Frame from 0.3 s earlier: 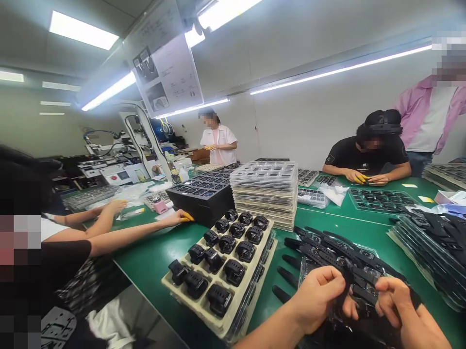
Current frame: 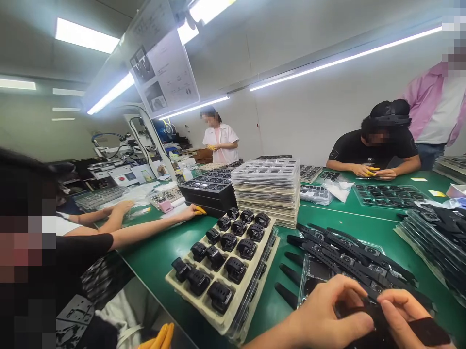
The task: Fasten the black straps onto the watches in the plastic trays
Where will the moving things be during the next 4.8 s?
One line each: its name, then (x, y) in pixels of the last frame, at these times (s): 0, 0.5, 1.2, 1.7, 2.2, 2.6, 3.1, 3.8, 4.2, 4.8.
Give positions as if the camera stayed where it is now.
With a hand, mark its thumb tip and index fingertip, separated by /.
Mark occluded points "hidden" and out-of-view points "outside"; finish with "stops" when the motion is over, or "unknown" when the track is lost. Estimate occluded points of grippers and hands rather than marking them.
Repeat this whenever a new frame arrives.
black smartwatch with strap: (371, 312) (373, 317) (374, 314) (371, 311) (362, 311) (349, 316) (374, 325) (378, 320) stops
left hand: (390, 347)/(371, 311) (391, 348)/(376, 310) (369, 314)/(374, 302) (384, 326)/(382, 305) (377, 331)/(378, 335) (351, 290)/(351, 312) (371, 311)/outside (376, 320)/outside (378, 316)/(397, 348) (374, 313)/outside

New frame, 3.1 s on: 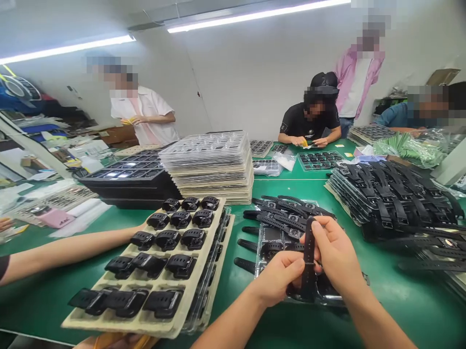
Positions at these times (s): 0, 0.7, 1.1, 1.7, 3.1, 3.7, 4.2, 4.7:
black smartwatch with strap: (309, 269) (312, 264) (311, 265) (310, 264) (313, 252) (298, 258) (310, 258) (305, 254)
left hand: (307, 261)/(322, 281) (310, 266)/(320, 284) (311, 263)/(323, 277) (309, 261)/(322, 279) (302, 265)/(313, 255) (300, 254)/(297, 242) (308, 273)/(302, 241) (318, 276)/(312, 254)
right hand: (310, 220)/(309, 226) (315, 214)/(313, 221) (313, 219)/(311, 225) (314, 217)/(312, 222) (317, 241)/(309, 245) (299, 274)/(292, 245) (309, 256)/(306, 254) (313, 258)/(306, 239)

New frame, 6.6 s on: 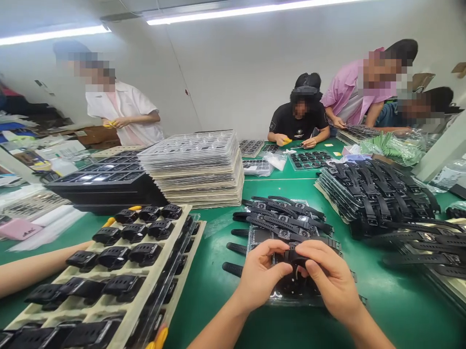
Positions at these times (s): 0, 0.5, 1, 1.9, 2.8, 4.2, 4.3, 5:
black smartwatch with strap: (293, 259) (291, 257) (288, 259) (290, 258) (287, 260) (303, 263) (307, 264) (305, 279)
left hand: (290, 267)/(289, 249) (294, 264)/(290, 248) (295, 264)/(292, 252) (296, 266)/(292, 248) (298, 270)/(293, 248) (290, 261)/(303, 251) (293, 265)/(300, 263) (292, 277)/(303, 280)
right hand: (306, 263)/(294, 255) (300, 261)/(294, 257) (300, 262)/(298, 261) (305, 262)/(298, 252) (306, 262)/(301, 258) (304, 254)/(294, 241) (303, 252)/(291, 248) (297, 268)/(296, 271)

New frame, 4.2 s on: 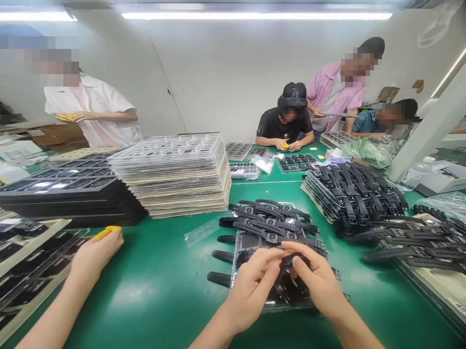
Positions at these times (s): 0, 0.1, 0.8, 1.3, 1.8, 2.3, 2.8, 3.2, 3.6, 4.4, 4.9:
black smartwatch with strap: (287, 269) (290, 271) (289, 287) (280, 262) (245, 243) (249, 242) stops
black smartwatch with strap: (268, 235) (268, 235) (268, 235) (268, 235) (272, 236) (275, 237) (284, 238) (278, 253) (248, 244) (278, 256) (281, 255)
left hand: (277, 267)/(289, 256) (280, 271)/(286, 268) (278, 284)/(289, 285) (233, 244)/(241, 238) (214, 232)/(221, 227) (231, 237)/(237, 235) (248, 238)/(246, 214) (279, 244)/(281, 241) (241, 225)/(246, 227) (272, 255)/(280, 249) (281, 257)/(282, 242)
right hand: (290, 258)/(280, 246) (289, 257)/(278, 253) (283, 274)/(283, 277) (284, 254)/(277, 248) (243, 243)/(236, 241) (287, 246)/(294, 244) (288, 216)/(280, 222) (304, 232)/(298, 222) (264, 302)/(251, 305) (288, 258)/(280, 254) (284, 260)/(285, 257)

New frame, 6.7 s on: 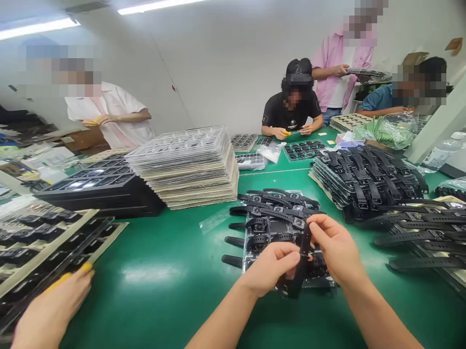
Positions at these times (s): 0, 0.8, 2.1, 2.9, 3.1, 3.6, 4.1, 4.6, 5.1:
black smartwatch with strap: (302, 260) (296, 242) (289, 243) (290, 246) (294, 243) (287, 244) (324, 235) (334, 247) (347, 236)
clear plastic tray of watches: (284, 242) (284, 242) (284, 242) (284, 242) (284, 242) (284, 242) (284, 242) (285, 246) (292, 222)
left hand: (306, 256)/(309, 268) (292, 252)/(296, 234) (287, 236)/(289, 233) (295, 260)/(288, 235) (284, 255)/(282, 239) (285, 267)/(289, 260) (275, 239)/(276, 225) (250, 233)/(251, 242) (247, 216)/(251, 213)
right hand: (309, 221)/(307, 225) (296, 233)/(287, 235) (286, 253)/(281, 228) (293, 250)/(289, 239) (296, 247)/(304, 236) (289, 251)/(291, 241) (327, 222)/(319, 217) (319, 229)/(325, 236) (330, 207)/(323, 205)

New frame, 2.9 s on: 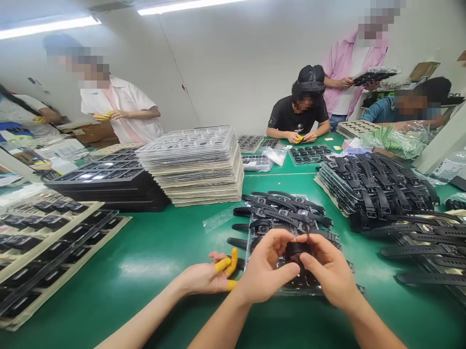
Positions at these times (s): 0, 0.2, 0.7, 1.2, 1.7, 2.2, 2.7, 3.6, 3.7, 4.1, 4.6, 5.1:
black smartwatch with strap: (296, 251) (301, 248) (293, 249) (331, 242) (339, 254) (354, 244) (367, 243) (363, 256) (359, 255) (345, 239) (310, 237) (299, 236)
clear plastic tray of watches: (287, 244) (287, 244) (287, 244) (287, 244) (288, 250) (297, 226) (307, 228) (303, 253) (299, 250) (285, 245) stops
left hand: (301, 265)/(295, 239) (290, 260)/(288, 243) (290, 272)/(295, 265) (281, 242)/(282, 228) (254, 235)/(254, 244) (253, 217)/(256, 214) (265, 218)/(268, 215) (264, 253)/(262, 247) (260, 251)/(260, 247) (258, 233)/(260, 234) (308, 257)/(307, 238) (301, 249)/(299, 231)
right hand: (299, 255)/(295, 243) (303, 252)/(311, 241) (295, 256)/(297, 246) (335, 228)/(326, 223) (324, 235)/(331, 243) (337, 213)/(329, 211) (353, 215)/(345, 208) (334, 234)/(333, 242) (326, 233)/(332, 245) (335, 213)/(332, 225) (317, 228)/(305, 224) (301, 231)/(296, 227)

